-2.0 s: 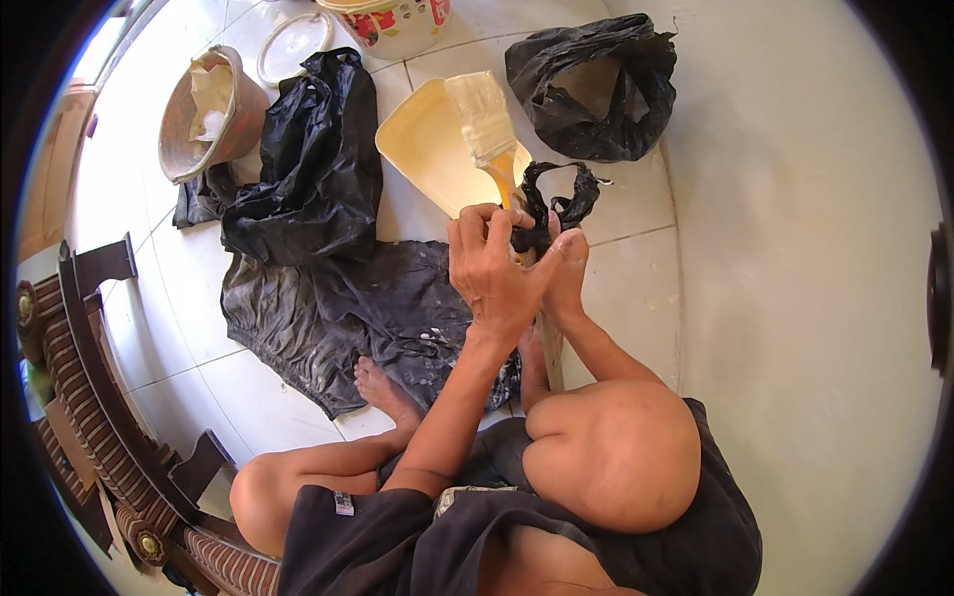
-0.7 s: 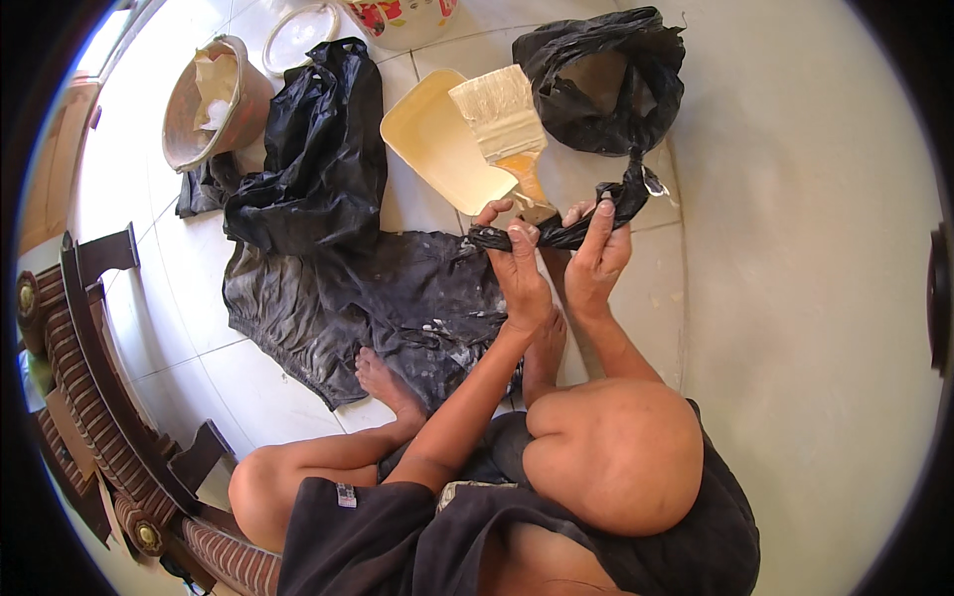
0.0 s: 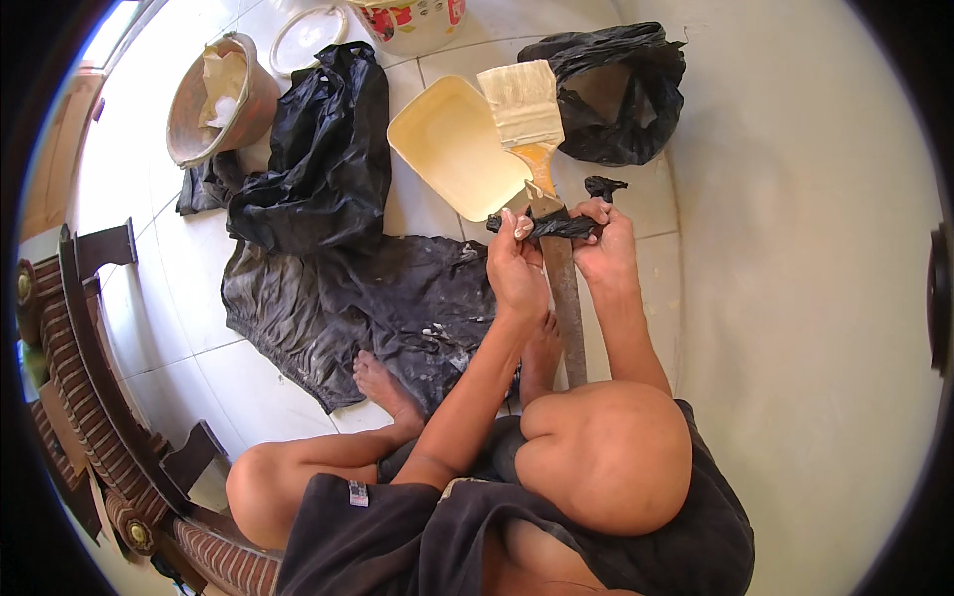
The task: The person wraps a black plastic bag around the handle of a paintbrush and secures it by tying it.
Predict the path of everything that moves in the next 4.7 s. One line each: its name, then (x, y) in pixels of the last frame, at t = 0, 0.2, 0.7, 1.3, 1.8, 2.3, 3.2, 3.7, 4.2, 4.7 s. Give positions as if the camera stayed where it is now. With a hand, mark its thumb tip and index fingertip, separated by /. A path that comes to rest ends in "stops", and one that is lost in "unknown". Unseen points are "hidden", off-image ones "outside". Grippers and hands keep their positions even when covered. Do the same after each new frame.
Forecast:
yellow-handled paintbrush: (531, 136) (520, 135) (505, 138) (498, 154) (495, 180) (523, 181) (517, 141) (490, 139) (495, 135) (456, 145)
twisted black plastic bag strip: (559, 225) (556, 222) (552, 231) (532, 235) (538, 256) (555, 255) (568, 222) (555, 224) (564, 221) (537, 226)
flat wooden stick: (566, 305) (571, 305) (564, 308) (536, 323) (542, 341) (547, 338) (552, 310) (547, 310) (552, 308) (556, 315)
left hand: (500, 211)/(525, 223) (497, 213)/(521, 222) (494, 201)/(521, 190) (511, 196)/(537, 204) (529, 204)/(551, 243) (520, 191)/(575, 247) (552, 228)/(555, 202) (541, 216)/(541, 198) (552, 213)/(547, 201) (502, 215)/(529, 192)
right hand: (601, 198)/(605, 206) (602, 198)/(602, 205) (587, 168)/(571, 188) (541, 189)/(532, 200) (551, 226)/(534, 213) (559, 220)/(554, 196) (587, 198)/(582, 174) (564, 230)/(562, 207) (600, 233)/(588, 218) (522, 258)/(530, 187)

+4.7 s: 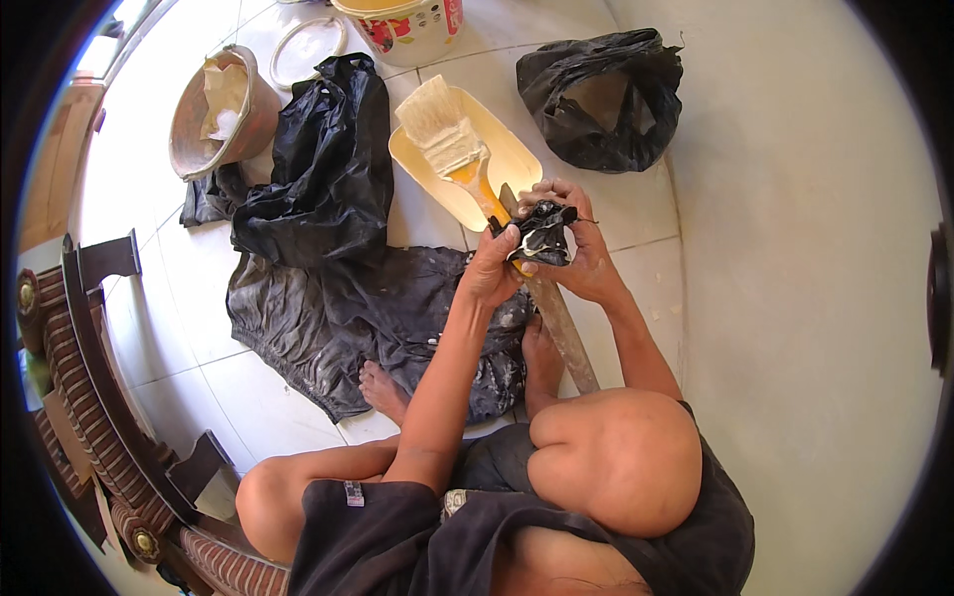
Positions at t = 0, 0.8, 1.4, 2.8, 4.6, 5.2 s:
yellow-handled paintbrush: (458, 156) (509, 154) (498, 181) (500, 116) (481, 115) (501, 130)
twisted black plastic bag strip: (540, 235) (565, 236) (575, 235) (542, 194) (530, 220) (533, 226)
flat wooden stick: (560, 323) (555, 322) (594, 306) (554, 300) (551, 317) (560, 336)
left hand: (505, 226)/(531, 201) (519, 220)/(555, 209) (540, 235)/(559, 216) (529, 211)/(524, 187) (507, 214)/(513, 201) (517, 248)/(528, 224)
right hand: (525, 268)/(532, 197) (563, 236)/(562, 224) (580, 226)/(582, 211) (549, 218)/(557, 201) (529, 254)/(546, 246) (532, 253)/(523, 237)

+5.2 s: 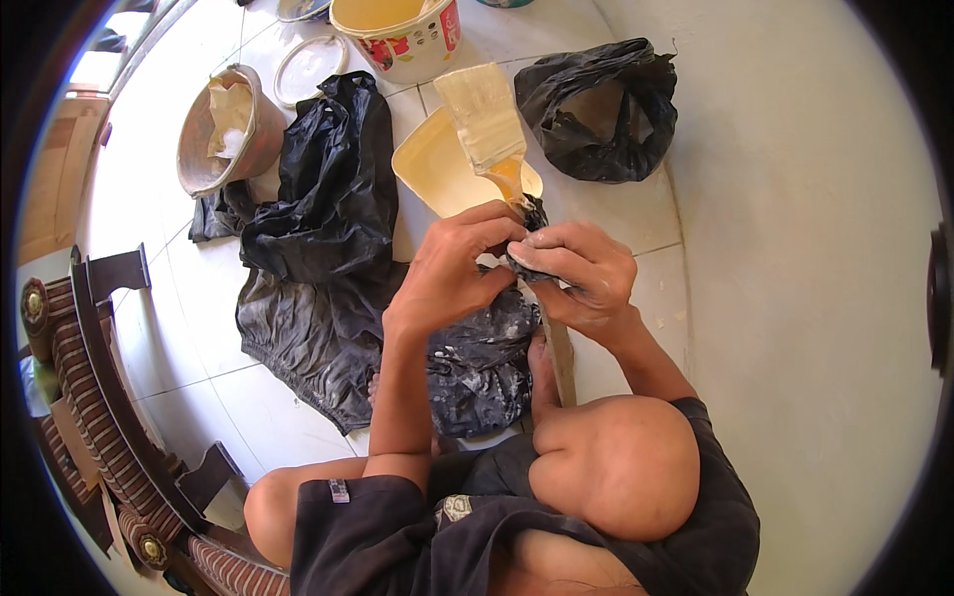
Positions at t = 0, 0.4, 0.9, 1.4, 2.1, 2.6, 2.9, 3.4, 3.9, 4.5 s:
yellow-handled paintbrush: (495, 146) (503, 142) (495, 159) (502, 151) (511, 165) (503, 151) (486, 147) (492, 143) (487, 146) (504, 152)
twisted black plastic bag strip: (529, 238) (525, 221) (524, 225) (522, 232) (538, 249) (535, 261) (530, 225) (526, 222) (521, 226) (536, 230)
flat wooden stick: (559, 346) (553, 313) (552, 312) (556, 309) (563, 338) (560, 318) (547, 312) (544, 309) stops
left hand: (514, 261)/(524, 237) (535, 234)/(514, 216) (537, 234)/(517, 217) (533, 241)/(520, 229) (536, 249)/(525, 244) (521, 259)/(533, 248) (509, 253)/(519, 248) (512, 228)/(519, 209) (511, 238)/(510, 224) (522, 241)/(530, 230)
right hand: (529, 265)/(519, 250) (570, 234)/(535, 197) (559, 229)/(554, 210) (553, 234)/(552, 214) (545, 286)/(556, 268) (558, 255)/(547, 223) (542, 244)/(542, 219) (530, 228)/(538, 212) (538, 237)/(531, 213) (554, 224)/(530, 212)

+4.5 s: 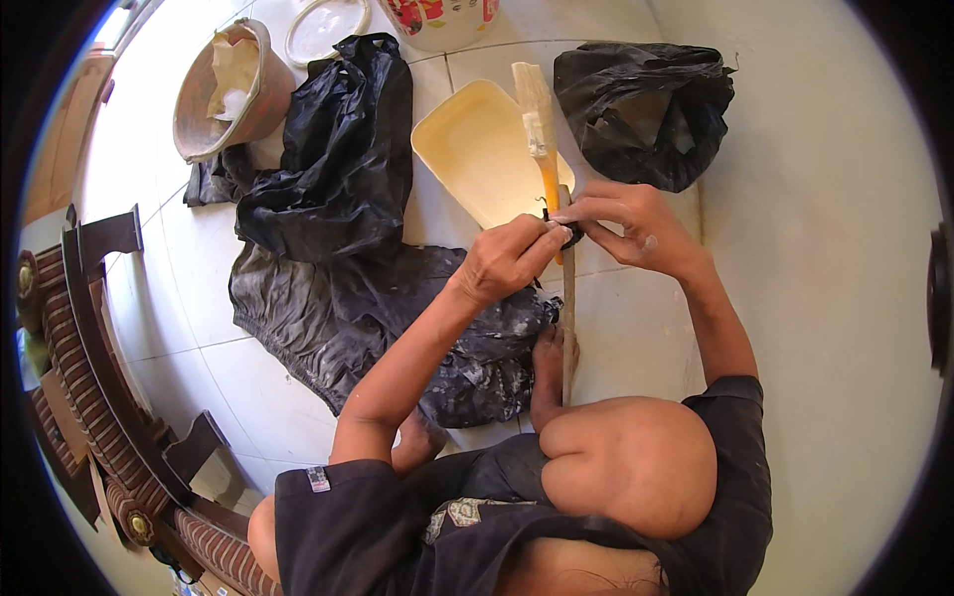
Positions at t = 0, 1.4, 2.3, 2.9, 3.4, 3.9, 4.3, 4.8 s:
yellow-handled paintbrush: (541, 142) (567, 141) (577, 169) (586, 156) (588, 155) (595, 143) (624, 177) (646, 140)
twisted black plastic bag strip: (566, 232) (576, 237) (593, 251) (604, 253) (605, 254) (600, 253) (619, 294) (625, 297)
flat wooden stick: (569, 313) (579, 314) (584, 326) (585, 327) (585, 325) (588, 325) (600, 353) (598, 339)
small black plastic scrap: hidden hidden hidden hidden hidden hidden (679, 232) (716, 216)
left hand: (548, 240)/(559, 231) (563, 253)/(562, 250) (572, 275)/(571, 278) (570, 273)/(569, 278) (572, 271)/(573, 267) (562, 259)/(554, 255) (568, 331)/(544, 318) (552, 315)/(566, 361)
right hand: (586, 228)/(564, 213) (596, 239)/(605, 225) (616, 219)/(622, 215) (614, 254)/(593, 237) (613, 259)/(588, 239) (630, 247)/(615, 244) (689, 221)/(698, 279) (731, 206)/(719, 285)

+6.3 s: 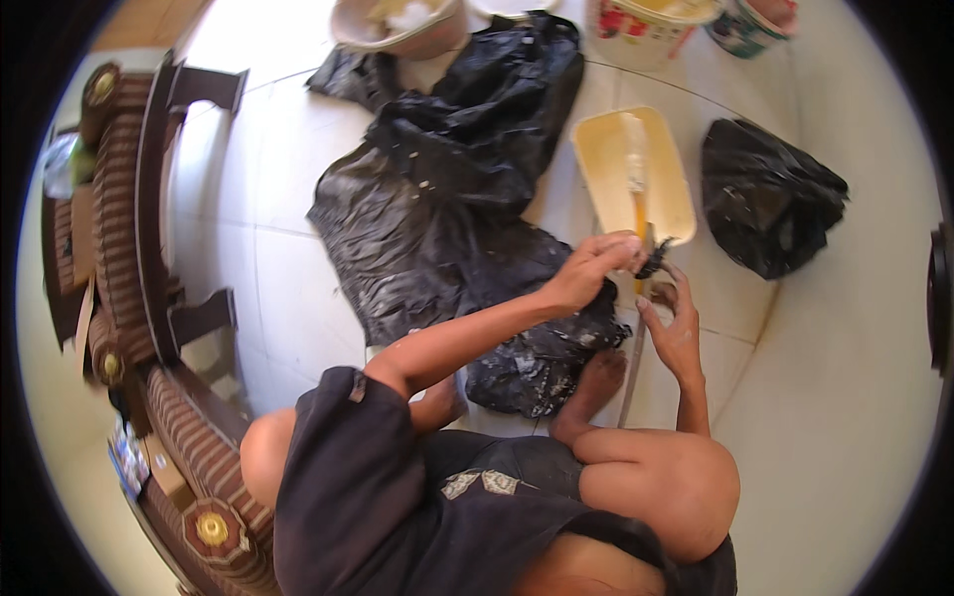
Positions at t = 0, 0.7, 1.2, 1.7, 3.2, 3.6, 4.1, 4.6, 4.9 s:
yellow-handled paintbrush: (637, 179) (637, 177) (631, 173) (653, 167) (641, 205) (649, 201) (650, 206) (679, 199) (680, 191)
twisted black plastic bag strip: (651, 261) (656, 264) (634, 251) (636, 244) (625, 287) (626, 285) (635, 293) (662, 298) (668, 287)
flat wooden stick: (637, 350) (647, 376) (642, 310) (626, 375) (619, 358) (623, 354) (626, 357) (642, 354) (643, 349)
left hand: (633, 242)/(643, 265) (508, 122)/(523, 103) (589, 272)/(596, 242) (614, 253)/(608, 243) (630, 274)/(625, 254) (645, 286)/(636, 249) (647, 292)/(650, 276) (661, 320)/(658, 271) (659, 318)/(665, 254)
right hand: (646, 295)/(657, 262) (653, 302)/(652, 279) (625, 300)/(648, 278) (633, 289)/(651, 270) (645, 284)/(652, 311) (654, 280)/(659, 309) (661, 286)/(664, 292) (695, 271)/(693, 304) (702, 258)/(700, 289)

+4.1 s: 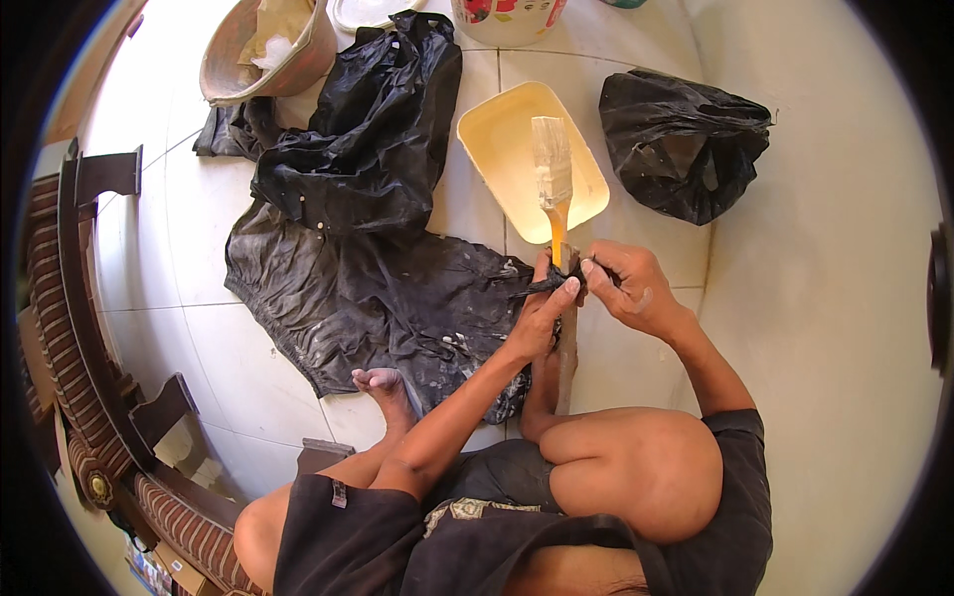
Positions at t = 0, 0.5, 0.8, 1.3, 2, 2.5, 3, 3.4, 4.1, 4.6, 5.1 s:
yellow-handled paintbrush: (555, 188) (583, 174) (582, 166) (584, 170) (563, 175) (578, 161) (573, 163) (561, 194) (549, 210) (526, 181) (539, 182)
twisted black plastic bag strip: (559, 280) (588, 279) (592, 266) (586, 264) (572, 257) (585, 258) (573, 260) (558, 291) (562, 294) (552, 257) (563, 257)
flat wooden stick: (568, 346) (582, 340) (582, 334) (578, 333) (574, 326) (582, 324) (581, 327) (571, 346) (567, 348) (555, 337) (559, 330)
left hand: (572, 276)/(571, 258) (593, 301)/(578, 251) (591, 299)/(581, 233) (583, 292)/(574, 226) (563, 267)/(555, 263) (543, 245)/(562, 256) (534, 250)/(551, 237) (512, 248)/(532, 273) (535, 284)/(532, 312) (538, 278)/(530, 241) (545, 269)/(551, 271)
right hand: (584, 267)/(589, 271) (616, 243)/(622, 277) (621, 228)/(626, 259) (615, 227)/(618, 255) (598, 232)/(597, 261) (606, 238)/(604, 264) (608, 242)/(586, 251) (584, 279)/(577, 299) (585, 296)/(599, 296) (585, 267)/(580, 218) (581, 266)/(583, 249)

